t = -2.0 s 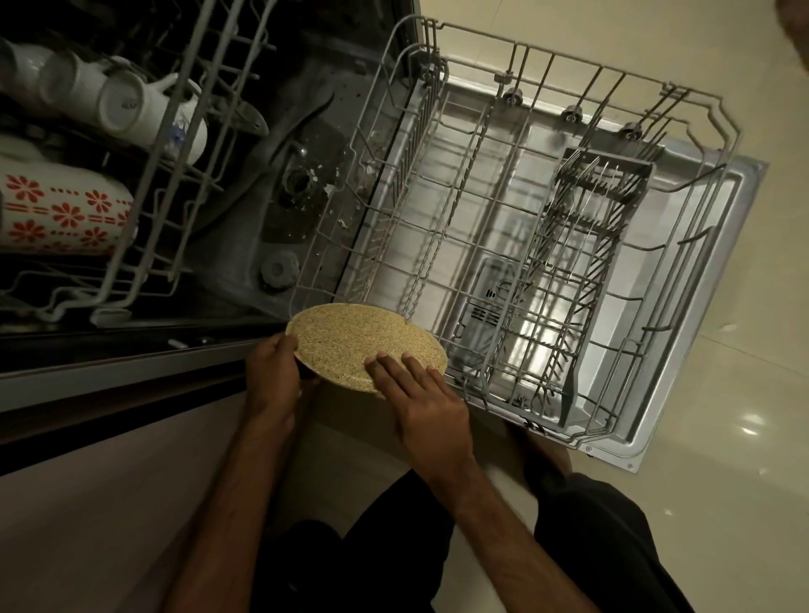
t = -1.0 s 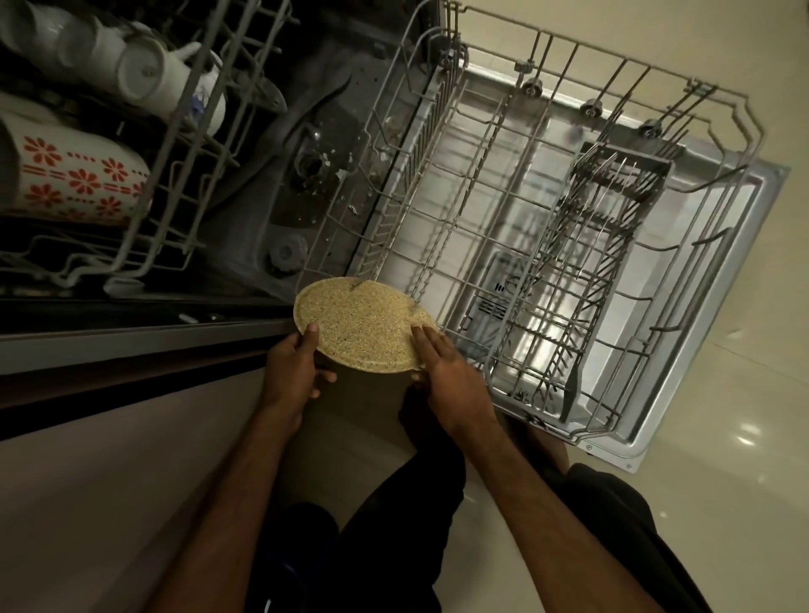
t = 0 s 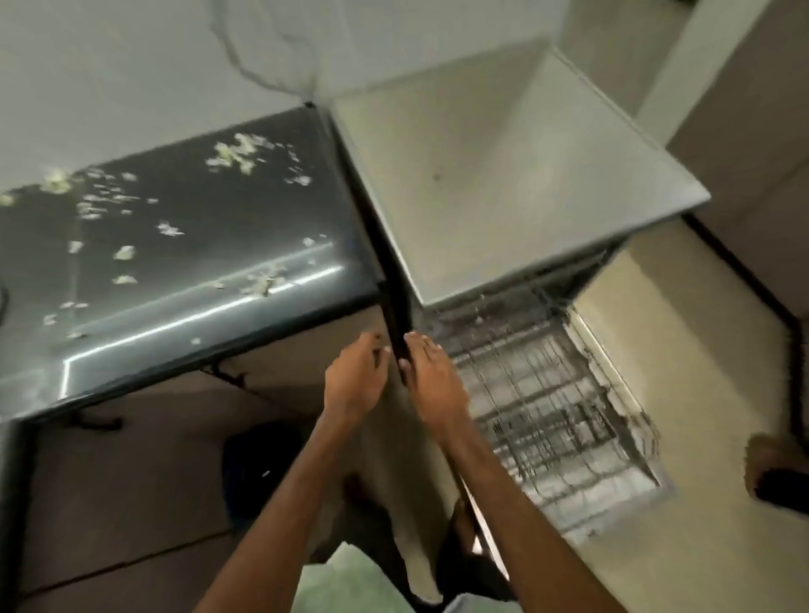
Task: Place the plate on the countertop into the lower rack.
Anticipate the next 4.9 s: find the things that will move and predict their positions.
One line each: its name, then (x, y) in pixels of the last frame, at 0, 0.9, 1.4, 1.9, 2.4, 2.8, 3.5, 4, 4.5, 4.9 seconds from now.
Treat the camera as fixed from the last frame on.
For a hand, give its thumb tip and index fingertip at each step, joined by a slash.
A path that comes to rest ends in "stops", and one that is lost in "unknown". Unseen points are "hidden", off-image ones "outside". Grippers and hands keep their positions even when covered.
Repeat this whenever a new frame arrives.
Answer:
grey speckled plate: hidden outside outside outside outside outside (115, 310) (401, 390) (480, 438) (506, 396)
left hand: (386, 347)/(383, 337) outside outside outside outside outside (109, 349)/(114, 333) (359, 373)/(366, 360) (454, 411)/(449, 402) (459, 367)/(461, 367)
right hand: (408, 359)/(411, 335) outside outside outside outside/(9, 297) outside (201, 351)/(205, 325) (455, 399)/(466, 389) (517, 456)/(516, 445) (512, 422)/(525, 413)

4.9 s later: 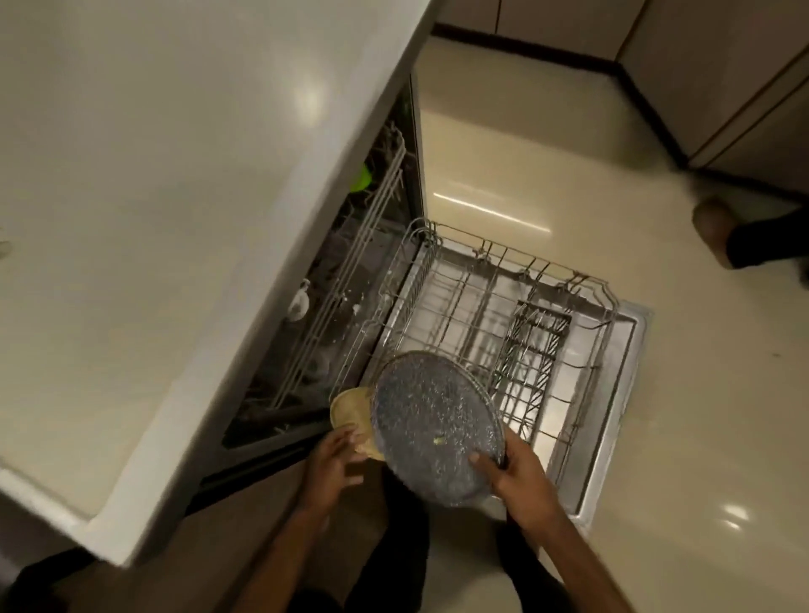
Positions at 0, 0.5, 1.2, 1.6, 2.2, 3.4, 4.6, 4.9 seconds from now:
grey speckled plate: (436, 427) (383, 421) (384, 417) (388, 402) (393, 397) hidden hidden hidden
left hand: (355, 440)/(359, 431) (354, 411)/(355, 406) (352, 409)/(352, 403) (359, 394)/(356, 392) (350, 394)/(348, 393) outside outside outside
right hand: (469, 459)/(473, 428) (400, 479)/(385, 439) (399, 480)/(388, 432) (399, 440)/(384, 397) (390, 432)/(399, 384) outside unknown

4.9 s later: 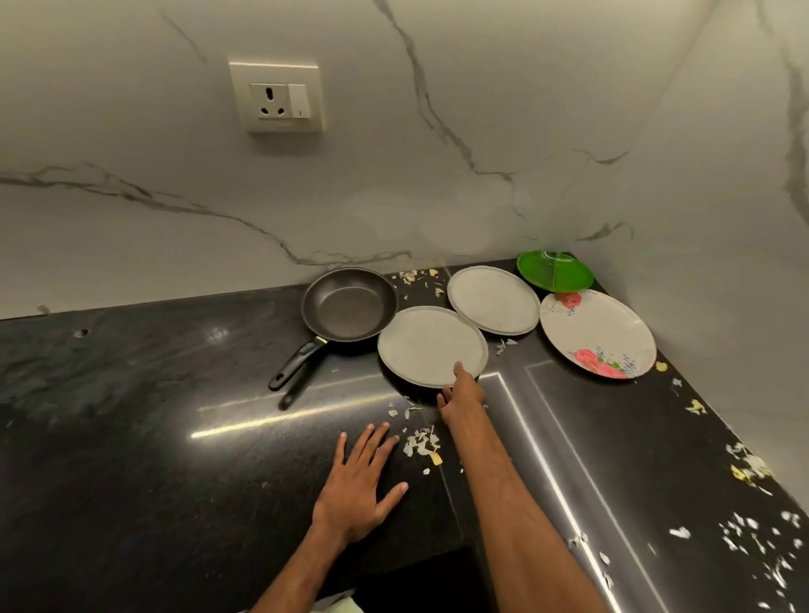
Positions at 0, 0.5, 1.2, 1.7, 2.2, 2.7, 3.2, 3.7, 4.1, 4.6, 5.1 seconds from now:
white rimmed plate: (432, 346) (450, 354) (601, 448) outside hidden hidden outside outside outside outside outside
left hand: (405, 483)/(394, 436) (404, 479)/(394, 433) (393, 485)/(383, 439) outside outside unknown
right hand: (452, 363)/(460, 378) (477, 376)/(483, 365) (615, 515)/(628, 502) outside unknown

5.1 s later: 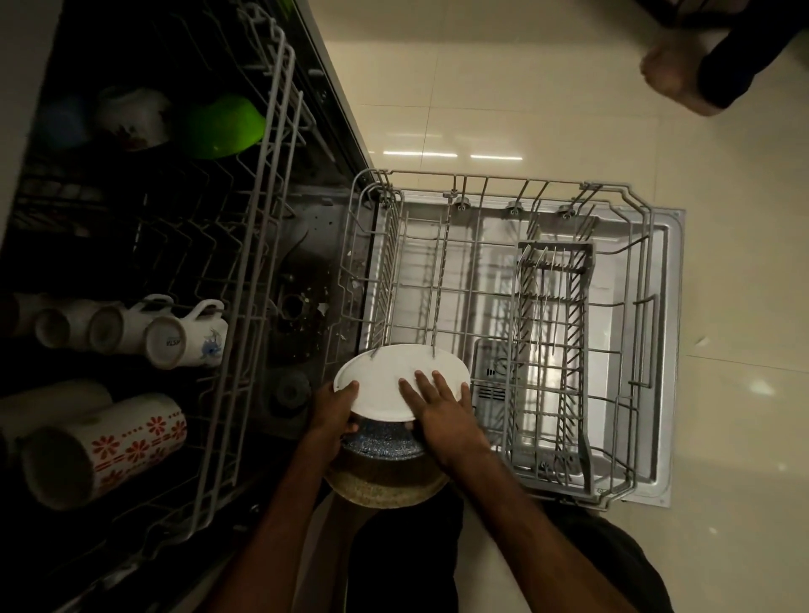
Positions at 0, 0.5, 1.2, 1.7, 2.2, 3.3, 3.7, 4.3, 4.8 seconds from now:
white rimmed plate: (402, 382) (388, 391) (395, 383) (396, 386) (381, 394) stops
left hand: (356, 384)/(350, 384) (340, 395)/(335, 390) (351, 387)/(343, 378) (344, 381)/(332, 389) (365, 465)/(335, 418) unknown
right hand: (409, 423)/(403, 374) (391, 441)/(385, 394) (405, 425)/(402, 387) (395, 438)/(403, 382) (420, 494)/(423, 416) unknown

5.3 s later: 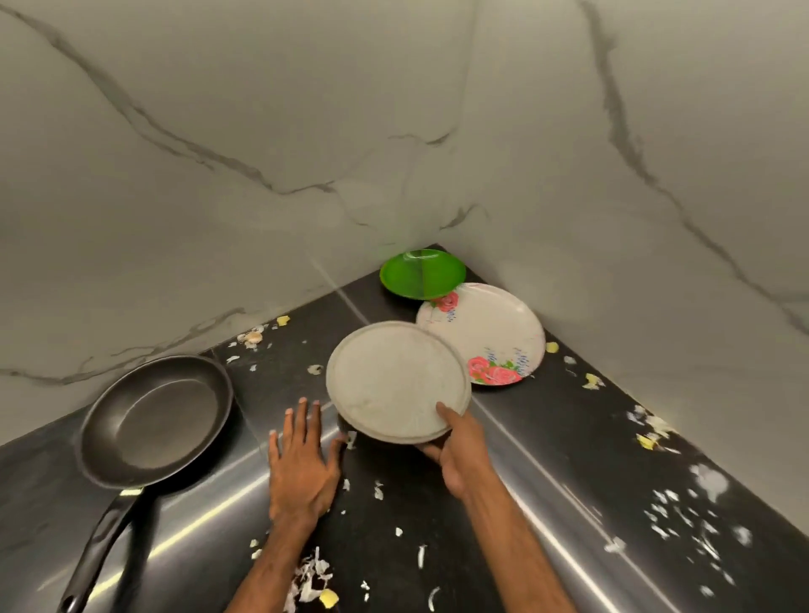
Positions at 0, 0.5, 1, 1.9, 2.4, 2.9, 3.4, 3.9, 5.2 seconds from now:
white rimmed plate: (398, 382) outside hidden hidden hidden outside outside outside outside
left hand: (339, 434)/(311, 403) (454, 530)/(439, 509) unknown
right hand: (436, 409)/(440, 396) outside unknown

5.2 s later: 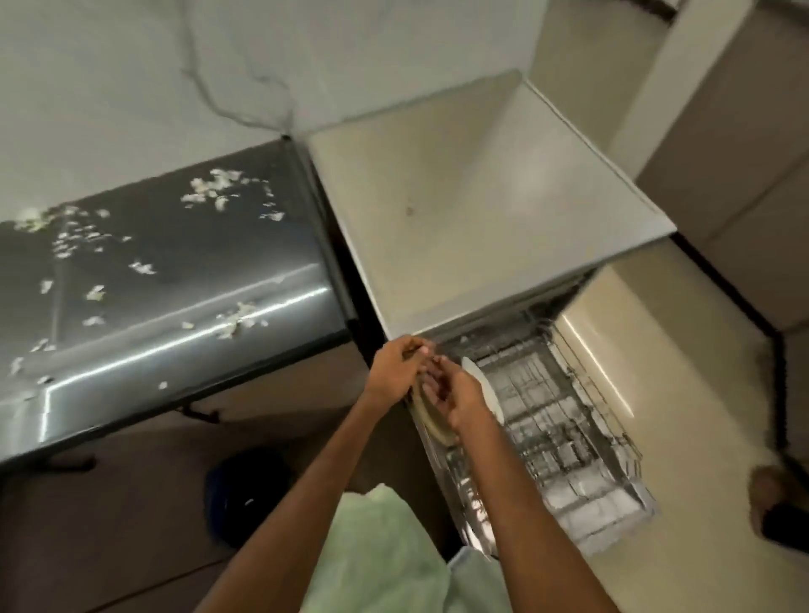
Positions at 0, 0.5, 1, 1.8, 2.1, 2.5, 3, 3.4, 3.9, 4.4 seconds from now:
white plate with pink flowers: hidden outside outside outside outside outside outside outside outside (117, 316)
left hand: (424, 351)/(431, 351) (156, 333)/(166, 328) outside outside outside outside outside outside outside (25, 327)/(66, 310)
right hand: (439, 363)/(429, 365) (174, 330)/(163, 332) outside outside outside outside outside outside outside (212, 330)/(225, 315)

